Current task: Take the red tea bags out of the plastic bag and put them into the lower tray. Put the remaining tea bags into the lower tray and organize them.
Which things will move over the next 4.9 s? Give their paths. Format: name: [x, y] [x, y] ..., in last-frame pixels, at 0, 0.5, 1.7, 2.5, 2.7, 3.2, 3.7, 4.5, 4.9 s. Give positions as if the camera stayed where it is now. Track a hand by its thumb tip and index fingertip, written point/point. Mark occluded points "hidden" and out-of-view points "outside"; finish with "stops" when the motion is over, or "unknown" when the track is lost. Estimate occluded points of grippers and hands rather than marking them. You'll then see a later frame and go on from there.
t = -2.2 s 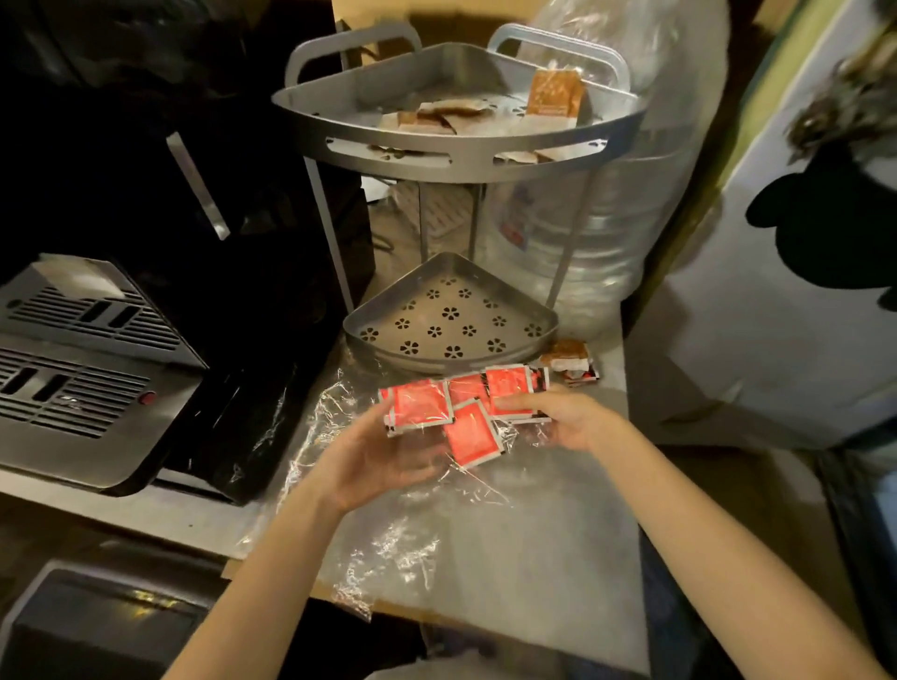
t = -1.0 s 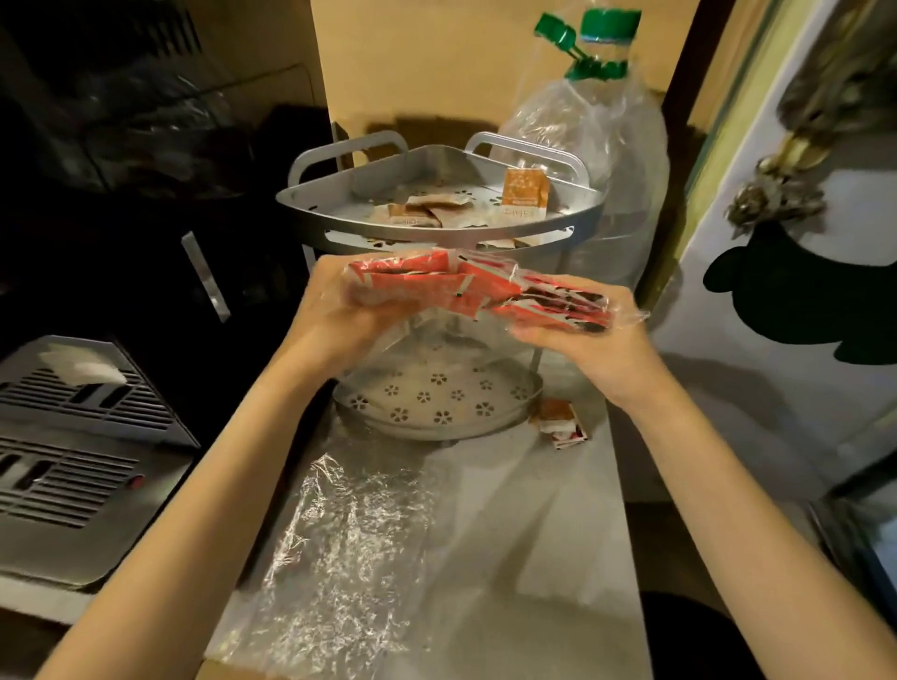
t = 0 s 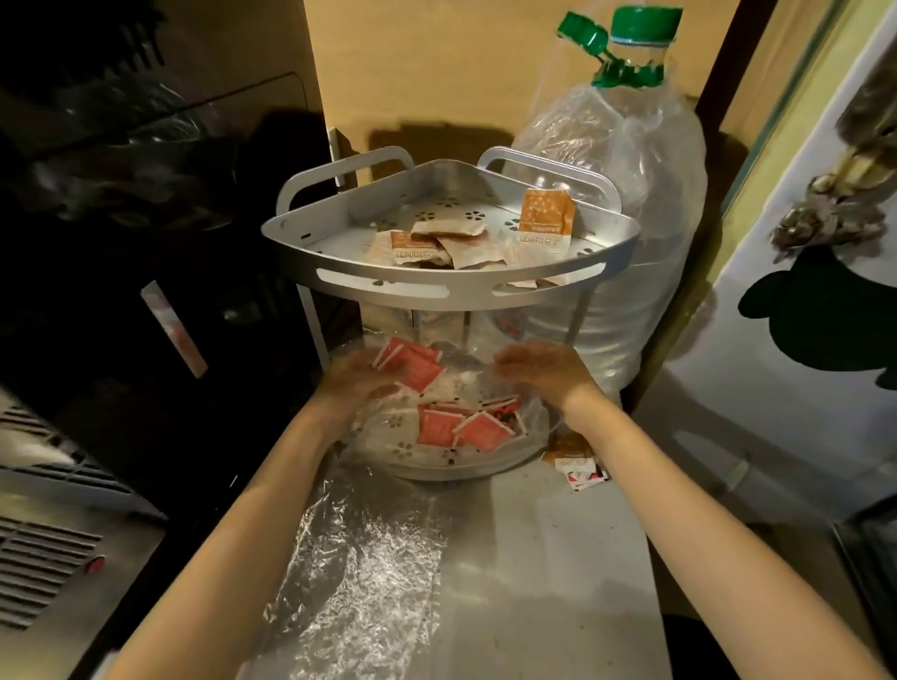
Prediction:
clear plastic bag: [448, 386] [453, 362] [436, 354] [480, 371] [517, 427] [530, 559] [554, 612] [442, 584] [356, 599]
left hand: [412, 372]/[410, 356] [402, 341]/[407, 335] [368, 363]/[365, 347] [383, 367]/[383, 350] [416, 416]/[421, 411] [415, 491]/[386, 455] [436, 528]/[431, 488] [418, 439]/[400, 377] [407, 524]/[396, 442]
right hand: [494, 371]/[493, 358] [507, 368]/[511, 345] [515, 351]/[518, 339] [603, 347]/[593, 360] [636, 387]/[622, 405] [635, 506]/[654, 466] [663, 492]/[658, 475] [486, 491]/[459, 482] [432, 515]/[424, 496]

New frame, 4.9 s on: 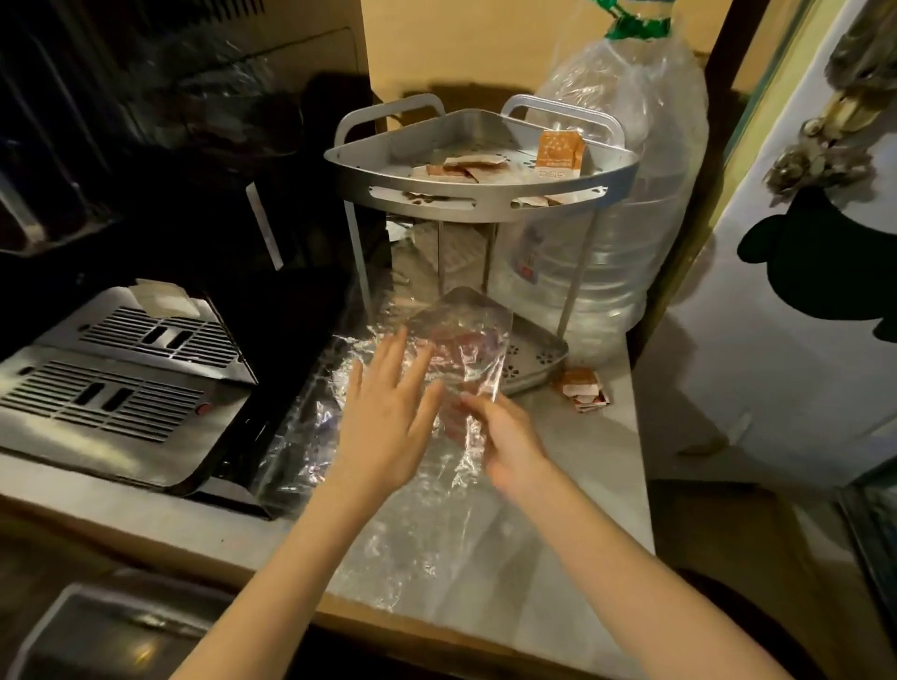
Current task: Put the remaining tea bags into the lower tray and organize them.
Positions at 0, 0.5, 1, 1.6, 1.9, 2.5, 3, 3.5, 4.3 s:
clear plastic bag: [406, 407] [400, 473] [402, 475] [416, 432] stops
orange and white tea bags: [579, 381] [579, 381] [579, 381] [579, 381] [585, 382] [578, 385] [573, 366] [552, 194] [495, 159]
left hand: [440, 382]/[429, 335] [429, 455]/[425, 417] [435, 463]/[426, 424] [500, 397]/[479, 401] [593, 393]/[589, 370] [575, 409]/[580, 379] [576, 361]/[560, 353] [569, 187]/[564, 173] [476, 132]/[498, 140]
right hand: [456, 404]/[449, 391] [446, 456]/[448, 466] [450, 460]/[443, 418] [525, 414]/[515, 400] [601, 395]/[603, 382] [592, 386]/[602, 387] [588, 355]/[588, 356] [574, 162]/[574, 159] [522, 134]/[500, 143]

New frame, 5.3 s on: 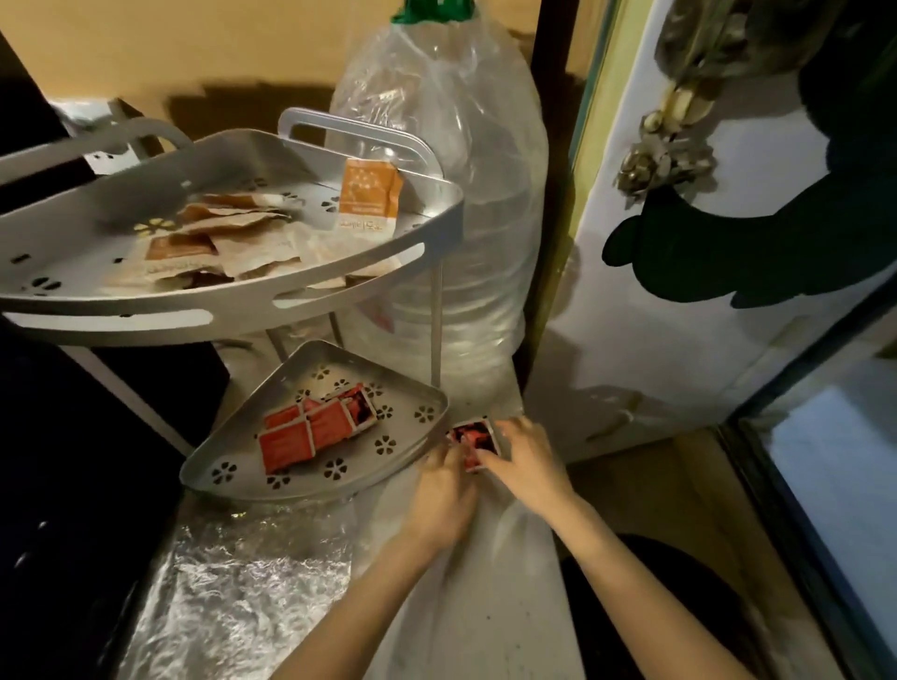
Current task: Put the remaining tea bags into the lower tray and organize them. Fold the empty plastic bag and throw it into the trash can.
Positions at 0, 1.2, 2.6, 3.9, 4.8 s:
clear plastic bag: [245, 589] [245, 589] [245, 589] outside outside
crinkled clear plastic bag: [238, 603] [238, 603] [238, 603] outside outside
red and black tea bag: [475, 443] [430, 440] [348, 454] stops
left hand: [471, 472]/[472, 438] [422, 440]/[415, 422] [210, 596]/[185, 561] outside/[173, 653] [168, 657]/[133, 585]
right hand: [476, 444]/[488, 421] [430, 435]/[425, 417] [331, 564]/[350, 522] [329, 634]/[354, 566] [395, 581]/[378, 544]

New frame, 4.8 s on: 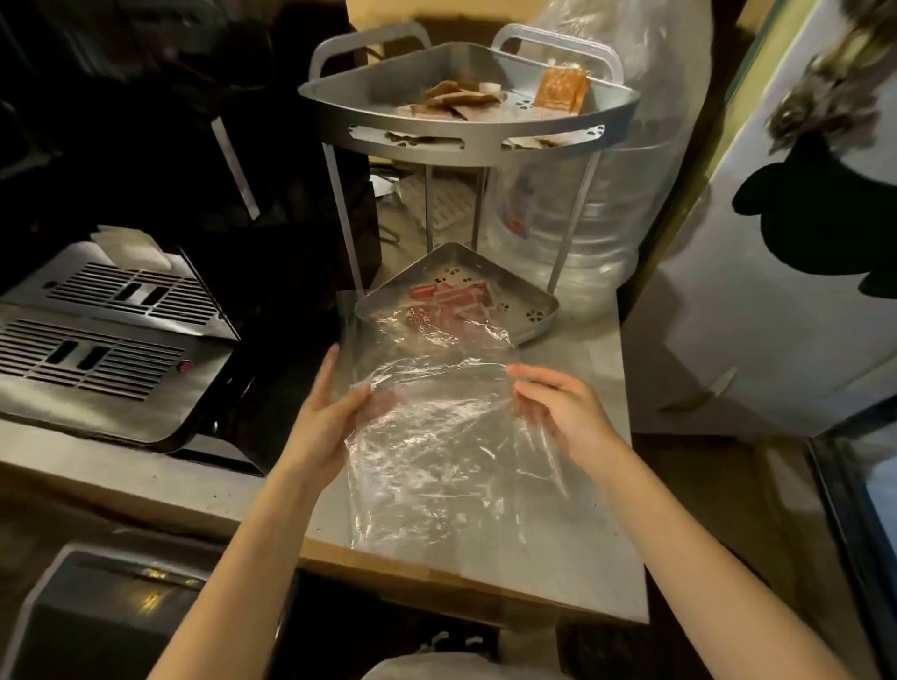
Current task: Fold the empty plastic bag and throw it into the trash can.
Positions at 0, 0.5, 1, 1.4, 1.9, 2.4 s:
clear plastic bag: [437, 414] [435, 383] [373, 442] [161, 652] outside [84, 661]
crinkled clear plastic bag: [429, 435] [431, 394] [374, 449] [170, 653] outside [90, 660]
left hand: [366, 388]/[343, 347] [379, 369]/[385, 354] [352, 445]/[346, 431] [158, 643]/[159, 609] outside outside/[98, 674]
right hand: [515, 390]/[505, 365] [505, 389]/[499, 361] [419, 447]/[404, 437] [228, 567]/[249, 575] outside outside

